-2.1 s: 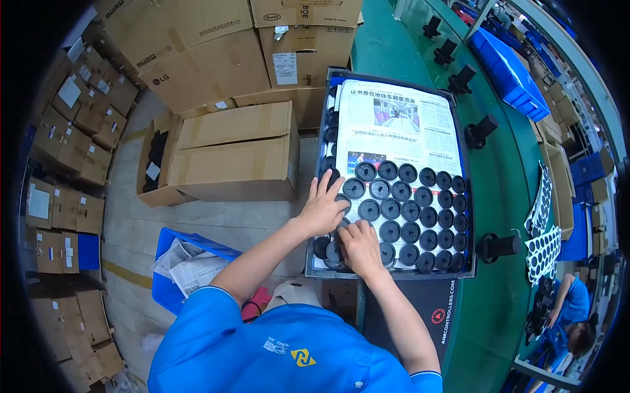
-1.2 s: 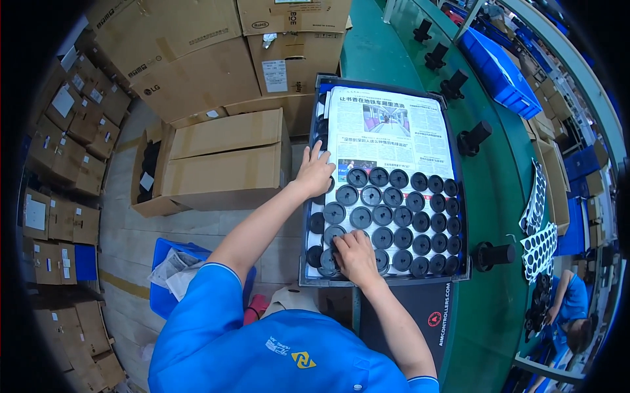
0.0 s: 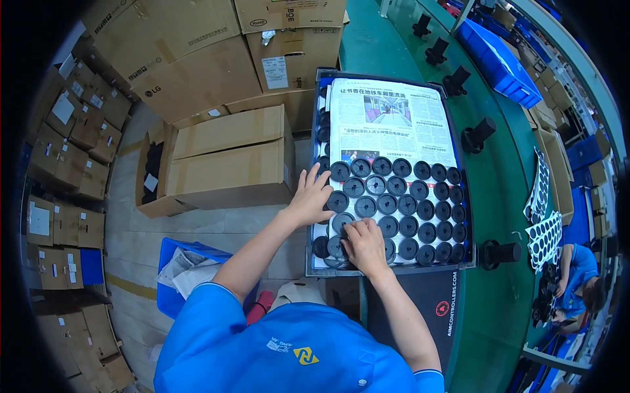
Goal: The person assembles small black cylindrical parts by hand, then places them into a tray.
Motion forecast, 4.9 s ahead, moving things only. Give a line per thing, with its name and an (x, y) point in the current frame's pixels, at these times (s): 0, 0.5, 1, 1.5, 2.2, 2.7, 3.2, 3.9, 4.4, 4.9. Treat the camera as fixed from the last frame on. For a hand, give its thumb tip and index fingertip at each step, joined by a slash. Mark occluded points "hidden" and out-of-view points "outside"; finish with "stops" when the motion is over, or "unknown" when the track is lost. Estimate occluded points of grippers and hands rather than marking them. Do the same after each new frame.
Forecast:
black cylindrical part with collar: (498, 253) (498, 253) (498, 253) (498, 253) (498, 253) (498, 253) (498, 253) (507, 306) (477, 352) (471, 361)
round black cap: hidden hidden outside outside outside (436, 382) (433, 376) (420, 392) (452, 383) (446, 382)
left hand: (326, 211)/(325, 194) (328, 210)/(330, 190) (324, 202)/(326, 188) (391, 325)/(400, 324) (404, 360)/(401, 357) (430, 356)/(419, 359) (432, 364)/(425, 374) (498, 290)/(504, 263) (480, 299)/(475, 304) (470, 307)/(468, 312)
right hand: (346, 241)/(344, 226) (348, 243)/(347, 229) (379, 297)/(388, 287) (376, 361)/(385, 358) (412, 391)/outside (421, 384)/(445, 382) (418, 377)/(442, 377) outside/(427, 388) (448, 392)/(458, 375) (442, 390)/(452, 373)

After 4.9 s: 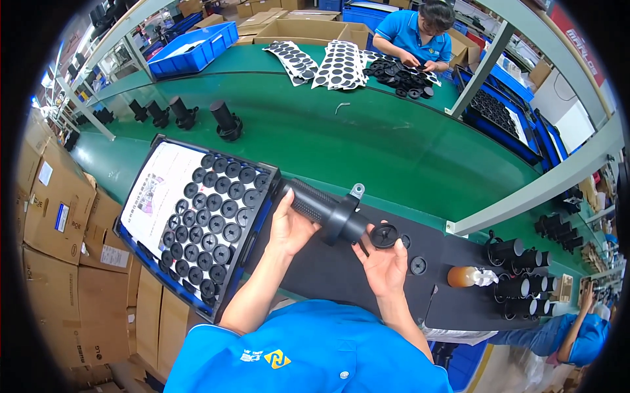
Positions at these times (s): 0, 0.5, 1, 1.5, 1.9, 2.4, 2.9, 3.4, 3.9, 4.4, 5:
black cylindrical part with collar: (328, 212) (315, 222) (312, 222) (321, 226) (331, 227) (343, 209) (407, 157) (415, 167) stops
black cylindrical part with collar: (226, 121) (226, 121) (226, 121) (226, 121) (226, 121) (226, 121) (226, 121) (226, 121) (226, 121) (254, 127) (340, 198)
round black cap: (384, 236) (375, 243) (352, 250) (354, 254) hidden hidden hidden hidden hidden hidden hidden
round black cap: (405, 241) (405, 241) (405, 241) (405, 241) (405, 241) (405, 241) (391, 238) (376, 235) (367, 257) (387, 262) (390, 230)
left hand: (289, 190)/(304, 190) (280, 187)/(301, 193) (264, 189)/(290, 190) (277, 195)/(301, 196) (320, 210)/(310, 195) (340, 215)/(330, 191) (396, 162)/(386, 143) (370, 228)/(371, 234) (346, 206)/(342, 207) (261, 111)/(237, 110) (300, 166)/(314, 170)
right hand: (397, 242)/(383, 223) (384, 253)/(379, 226) (353, 260)/(354, 238) (353, 254)/(349, 241) (362, 251)/(349, 249) (393, 273)/(388, 267) (389, 246)/(406, 239) (376, 242)/(387, 228) (380, 258)/(362, 243) (395, 262)/(384, 250) (402, 237)/(389, 217)

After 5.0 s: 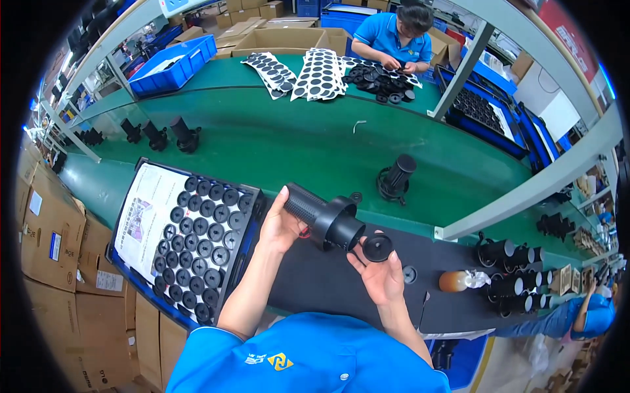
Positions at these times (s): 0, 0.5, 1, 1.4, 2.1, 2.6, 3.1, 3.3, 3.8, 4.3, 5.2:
black cylindrical part with collar: (324, 217) (319, 238) (304, 239) (308, 242) (316, 249) (308, 241) (373, 171) (376, 168) (385, 174) stops
black cylindrical part with collar: (184, 135) (184, 135) (184, 135) (184, 135) (184, 135) (184, 135) (184, 135) (184, 135) (184, 135) (189, 130) (316, 212)
round black cap: (377, 247) (375, 260) (350, 268) (346, 269) (349, 274) hidden hidden hidden hidden hidden hidden
round black cap: (388, 273) (388, 273) (388, 273) (388, 273) (388, 273) (388, 273) (388, 273) (389, 269) (355, 247) (360, 247) (369, 242)
left hand: (282, 189)/(296, 191) (278, 205)/(291, 207) (259, 206)/(279, 206) (256, 211)/(280, 207) (272, 222)/(288, 212) (306, 238)/(294, 218) (378, 170)/(365, 152) (374, 167)/(361, 148) (339, 242)/(345, 250) (213, 137)/(197, 138) (276, 193)/(292, 192)
right hand: (389, 254)/(375, 234) (381, 275)/(379, 245) (353, 281)/(356, 255) (345, 281)/(350, 257) (349, 272)/(340, 265) (375, 284)/(366, 281) (382, 282)/(394, 260) (382, 280)/(394, 257) (350, 264)/(362, 232) (365, 256)/(367, 236) (377, 257)/(370, 227)

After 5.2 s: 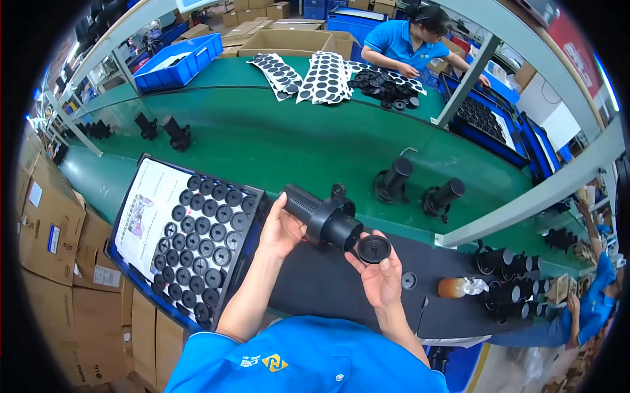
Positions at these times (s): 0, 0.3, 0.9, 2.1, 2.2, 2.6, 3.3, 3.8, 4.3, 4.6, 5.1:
black cylindrical part with collar: (323, 217) (325, 236) (330, 241) (307, 212) (313, 238) (361, 179) (410, 175) stops
round black cap: (374, 249) (376, 267) (362, 270) hidden hidden hidden hidden hidden hidden hidden hidden
crumpled white rag: (475, 287) (475, 287) (475, 287) (475, 287) (475, 287) (475, 287) (475, 287) (473, 290) (490, 291) (475, 287) (469, 291)
left hand: (283, 196)/(298, 196) (289, 202)/(303, 203) (294, 203)/(300, 204) (302, 216)/(281, 195) (305, 230)/(291, 211) (355, 176)/(345, 161) (356, 170)/(341, 155) (416, 292)/(423, 272) (441, 304)/(458, 281) (441, 300)/(456, 282) (444, 299)/(457, 282)
right hand: (381, 263)/(374, 233) (377, 281)/(380, 248) (353, 285)/(367, 258) (352, 281)/(360, 264) (359, 285)/(365, 270) (391, 307)/(394, 299) (458, 313)/(465, 307) (454, 295)/(461, 284) (482, 296)/(488, 287) (466, 295)/(471, 282) (469, 290)/(473, 281)

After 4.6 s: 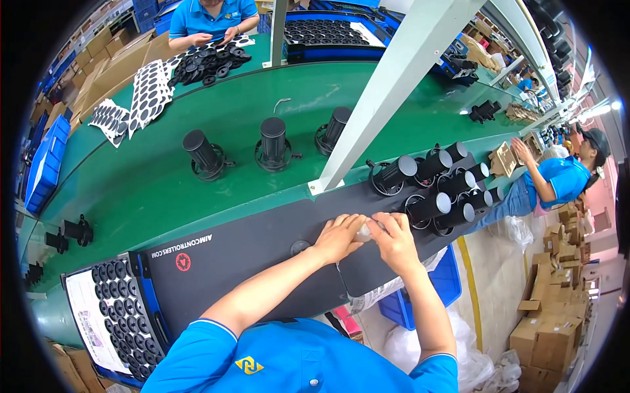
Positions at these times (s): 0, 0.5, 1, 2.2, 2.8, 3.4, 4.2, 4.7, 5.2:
black cylindrical part with collar: (79, 231) (79, 231) (79, 231) (79, 231) (79, 231) (79, 231) (92, 218) (161, 234) (187, 256)
round black cap: (300, 248) (300, 248) (300, 248) (300, 248) (303, 250) (265, 288) (246, 269) (207, 250) (226, 272)
crumpled white rag: (372, 226) (370, 231) (378, 223) (401, 213) (373, 245) (371, 250) stops
left hand: (355, 245)/(360, 219) (357, 243)/(362, 218) (358, 240)/(363, 217) (358, 242)/(363, 217) (300, 260)/(297, 233) (262, 304)/(265, 272) (88, 207)/(82, 218) (120, 231)/(135, 223) (138, 247)/(154, 241)
right hand: (372, 235)/(367, 220) (375, 225)/(372, 213) (385, 214)/(386, 209) (411, 209)/(407, 205) (381, 250)/(386, 240) (280, 287)/(263, 269) (252, 270)/(243, 257) (218, 255)/(206, 231) (234, 283)/(226, 250)

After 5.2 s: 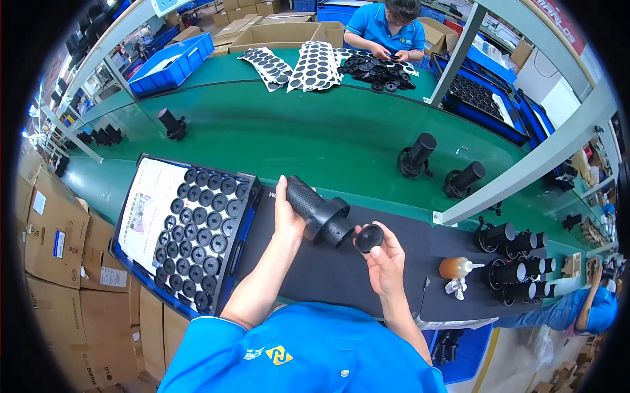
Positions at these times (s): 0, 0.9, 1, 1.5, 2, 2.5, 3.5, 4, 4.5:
black cylindrical part with collar: (320, 212) (324, 213) (325, 214) (330, 218) (322, 224) (392, 146) hidden hidden hidden
black cylindrical part with collar: (172, 125) (172, 125) (172, 125) (172, 125) (172, 125) (172, 125) (188, 120) (364, 203) (408, 221)
left hand: (279, 178)/(295, 183) (278, 180)/(300, 182) (279, 181)/(301, 183) (303, 190)/(308, 184) (331, 220)/(323, 198) (402, 147)/(386, 130) (190, 117)/(176, 120) (368, 234)/(375, 230) (382, 279)/(397, 263)
right hand: (370, 250)/(374, 224) (350, 255)/(361, 230) (350, 255)/(361, 230) (356, 251)/(356, 235) (386, 274)/(383, 265) (406, 287)/(405, 278) (396, 286)/(403, 279) (435, 269)/(439, 261) (452, 279)/(455, 276)

